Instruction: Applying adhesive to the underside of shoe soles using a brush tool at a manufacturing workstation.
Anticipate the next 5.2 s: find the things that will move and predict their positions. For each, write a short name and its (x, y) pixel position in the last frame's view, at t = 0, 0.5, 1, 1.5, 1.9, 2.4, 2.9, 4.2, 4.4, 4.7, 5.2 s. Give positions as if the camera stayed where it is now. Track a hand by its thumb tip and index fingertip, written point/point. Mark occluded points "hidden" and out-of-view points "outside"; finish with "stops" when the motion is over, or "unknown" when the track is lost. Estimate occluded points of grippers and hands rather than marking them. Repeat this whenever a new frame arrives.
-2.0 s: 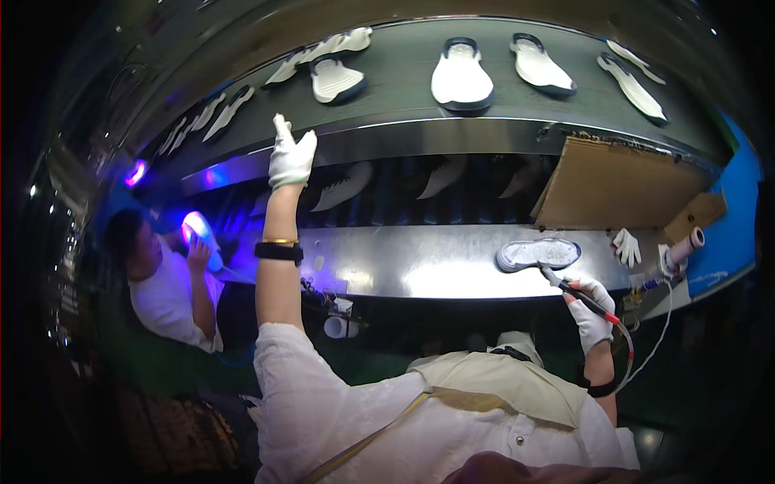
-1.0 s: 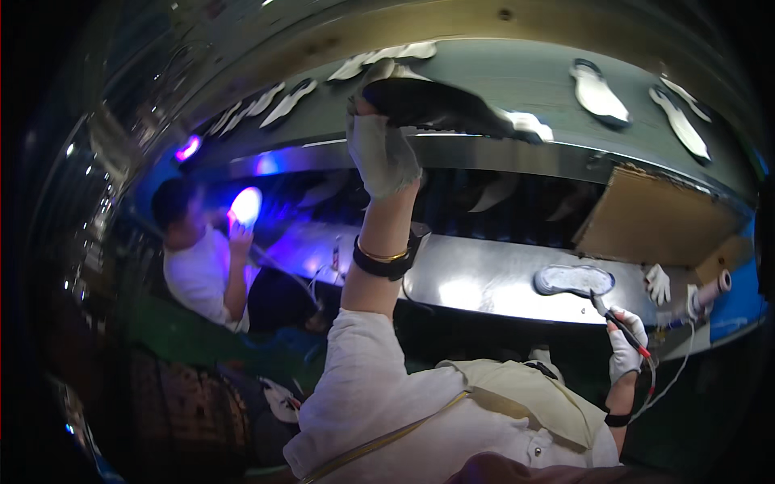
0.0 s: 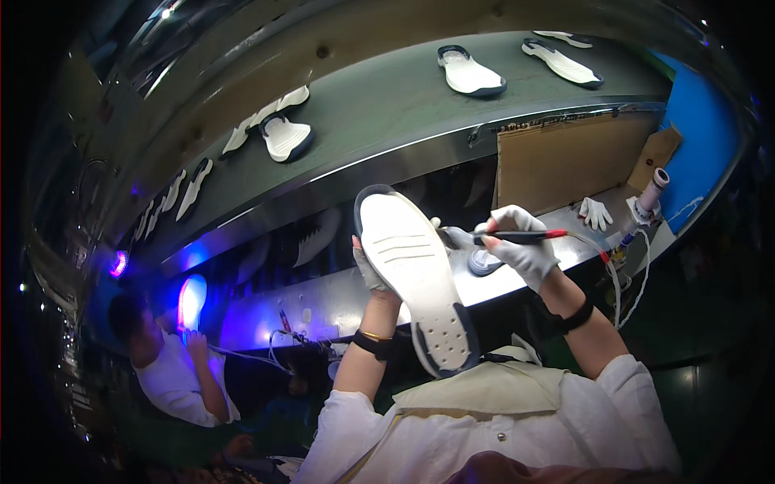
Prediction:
white shoe sole with navy trim: (417, 278) (455, 274) (457, 279) (455, 280) (450, 272) (444, 264) (436, 265) (409, 238) (404, 228) (398, 223) (398, 214)
black and red glue brush with hose: (503, 236) (469, 211) (460, 223) (456, 259) (463, 277) (470, 283) (491, 289) (500, 288) (489, 308) (500, 302) (501, 300)
left hand: (350, 236)/(407, 209) (390, 260)/(425, 227) (392, 267)/(427, 232) (379, 263)/(425, 232) (382, 257)/(426, 212) (374, 245)/(428, 205) (369, 241)/(421, 205) (379, 259)/(431, 220) (373, 254)/(424, 209) (368, 253)/(420, 205) (368, 245)/(428, 205)
right hand: (485, 241)/(490, 228) (446, 213)/(451, 204) (435, 226)/(438, 217) (434, 256)/(436, 243) (443, 278)/(437, 268) (450, 284)/(448, 279) (467, 299)/(467, 293) (474, 292)/(481, 288) (470, 311)/(477, 306) stops

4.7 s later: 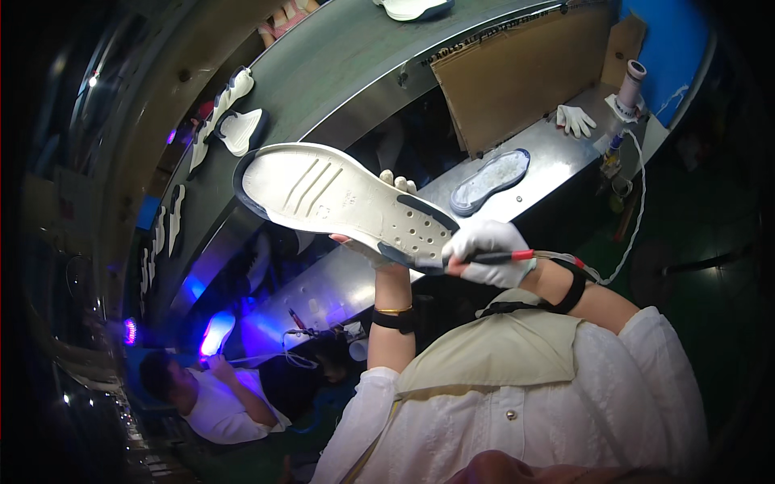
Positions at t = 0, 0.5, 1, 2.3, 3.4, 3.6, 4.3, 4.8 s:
white shoe sole with navy trim: (349, 203) (344, 196) (386, 178) (409, 203) (426, 229) (419, 232) (424, 244) (416, 252)
black and red glue brush with hose: (482, 258) (483, 254) (489, 259) (477, 218) (401, 149) (415, 191) (423, 184) (421, 222)
left hand: (329, 245)/(369, 173) (325, 238)/(376, 172) (357, 214)/(427, 178) (384, 195)/(415, 190) (371, 225)/(408, 198) (362, 228)/(397, 198) (360, 245)/(393, 206) (350, 248)/(373, 213)
right hand: (456, 269)/(461, 262) (459, 271)/(460, 262) (479, 285)/(476, 275) (469, 236)/(469, 236) (387, 161)/(385, 152) (401, 206)/(397, 199) (389, 201)/(388, 189) (397, 237)/(392, 228)

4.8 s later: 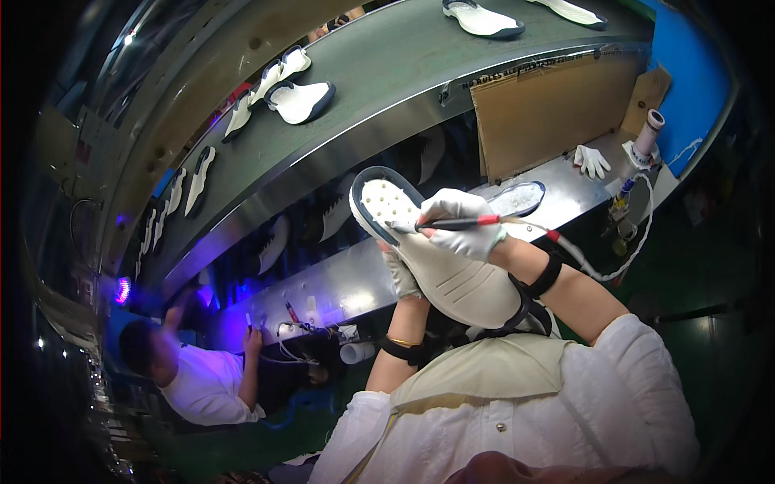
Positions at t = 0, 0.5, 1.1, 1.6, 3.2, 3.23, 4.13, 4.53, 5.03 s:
white shoe sole with navy trim: (434, 254) (415, 256) (418, 259) (413, 249) (410, 209) (410, 208) (451, 196) (482, 215) (476, 228)
black and red glue brush with hose: (448, 224) (455, 291) (470, 247) (460, 251) (484, 301) (481, 305) (501, 286) (494, 285) (514, 269)
left hand: (375, 240)/(400, 213) (358, 247)/(403, 214) (379, 262)/(410, 240) (374, 259)/(400, 232) (373, 266)/(413, 214) (372, 264)/(414, 213) (386, 244)/(451, 207) (427, 228)/(442, 223) (425, 220)/(449, 218)
right hand: (424, 234)/(421, 225) (437, 284)/(430, 281) (451, 253)/(449, 247) (436, 264)/(437, 257) (462, 305)/(466, 300) (461, 310)/(465, 305) (483, 305)/(483, 298) (480, 303)/(481, 295) (494, 286)/(494, 279)

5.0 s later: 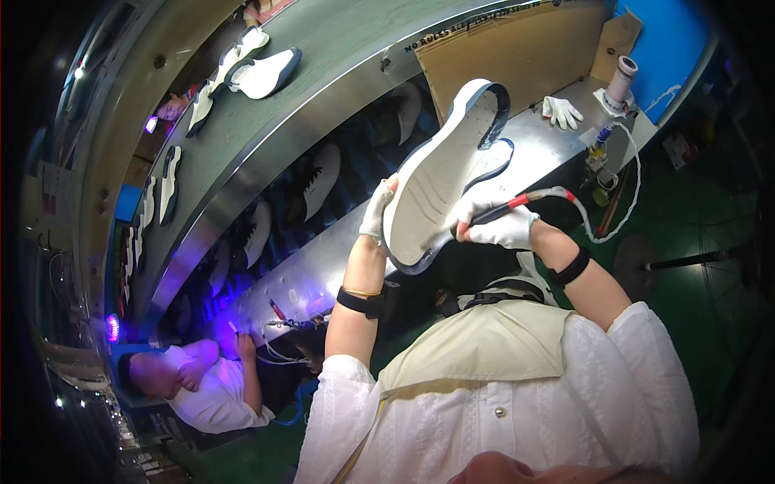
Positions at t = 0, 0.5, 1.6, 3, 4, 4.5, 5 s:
white shoe sole with navy trim: (438, 179) (429, 181) (422, 198) (428, 196) (430, 197) (421, 187) (398, 187)
black and red glue brush with hose: (484, 218) (485, 216) (498, 170) (486, 137) (484, 164) (457, 204) (450, 246)
left hand: (382, 177)/(408, 172) (376, 193)/(400, 180) (366, 237)/(412, 208) (385, 254)/(437, 200) (387, 257)/(434, 204) (376, 246)/(408, 202) (358, 245)/(392, 195)
right hand: (466, 239)/(464, 231) (477, 237)/(470, 230) (486, 186)/(483, 181) (460, 132)/(463, 120) (445, 157)/(455, 150) (425, 200)/(432, 183) (419, 244)/(419, 238)

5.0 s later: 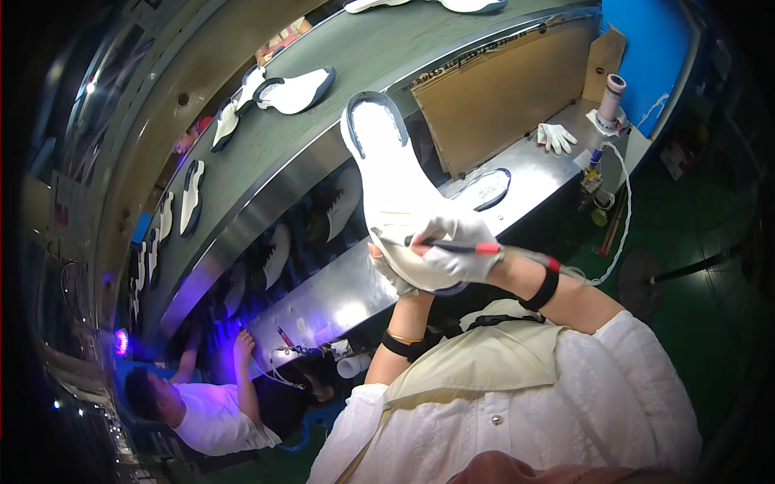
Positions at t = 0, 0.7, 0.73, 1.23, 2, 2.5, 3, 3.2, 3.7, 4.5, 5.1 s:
white shoe sole with navy trim: (401, 196) (389, 192) (388, 191) (419, 200) (377, 42) (393, 35) stops
white shoe sole with navy trim: (294, 92) (294, 92) (294, 92) (294, 92) (294, 92) (291, 90) (225, 179) (259, 238) (343, 292) (378, 250) (385, 252)
black and red glue brush with hose: (446, 244) (454, 265) (453, 269) (467, 200) (542, 170) (548, 195) (500, 172) (495, 168) (462, 213) (368, 186) (361, 192)
left hand: (364, 247)/(396, 206) (345, 244)/(380, 198) (344, 243)/(381, 197) (359, 243)/(402, 206) (310, 56)/(334, 38) (333, 84)/(321, 74) (186, 217)/(184, 200) (149, 275)/(161, 264) (271, 291)/(315, 237) (308, 253)/(334, 214) (318, 254)/(347, 216)
right hand: (418, 243)/(417, 236) (430, 275)/(431, 269) (430, 281)/(430, 276) (446, 220)/(447, 210) (520, 170)/(530, 165) (532, 200)/(540, 188) (490, 179)/(488, 165) (475, 173)/(474, 160) (442, 225)/(441, 208) (344, 196)/(346, 185) (332, 205)/(332, 187)

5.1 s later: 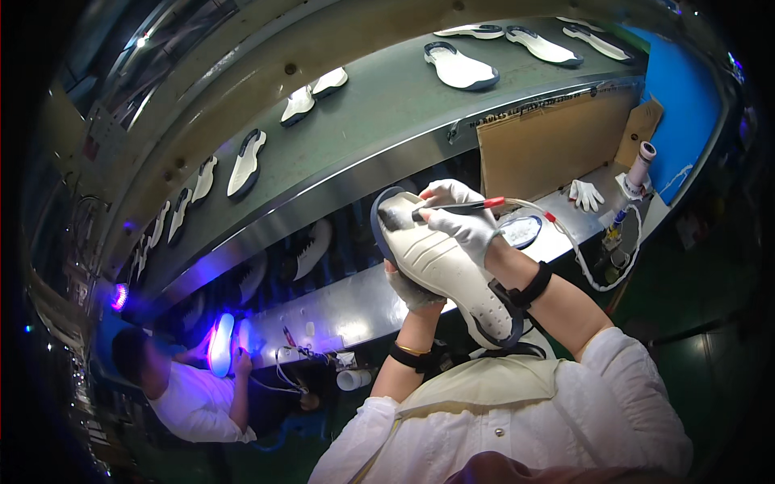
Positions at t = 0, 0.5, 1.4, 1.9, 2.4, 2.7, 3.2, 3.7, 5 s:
white shoe sole with navy trim: (446, 266) (436, 268) (426, 274) (430, 271) (399, 248) (389, 235) (378, 232) (397, 218) (439, 250)
black and red glue brush with hose: (451, 208) (443, 273) (472, 304) (495, 283) (492, 299) (490, 302) (506, 284) (504, 287) (497, 289)
left hand: (383, 256)/(414, 227) (369, 257)/(404, 224) (368, 246)/(422, 211) (417, 284)/(447, 273) (385, 269)/(440, 233) (376, 263)/(422, 217) (359, 261)/(411, 210) (379, 242)/(441, 211) (429, 239)/(444, 240)
right hand: (421, 214)/(424, 197) (425, 270)/(418, 261) (454, 306)/(453, 300) (474, 290)/(474, 284) (469, 306)/(470, 298) (471, 310)/(473, 304) (481, 292)/(481, 287) (484, 303)/(484, 290) (487, 304)/(486, 301)

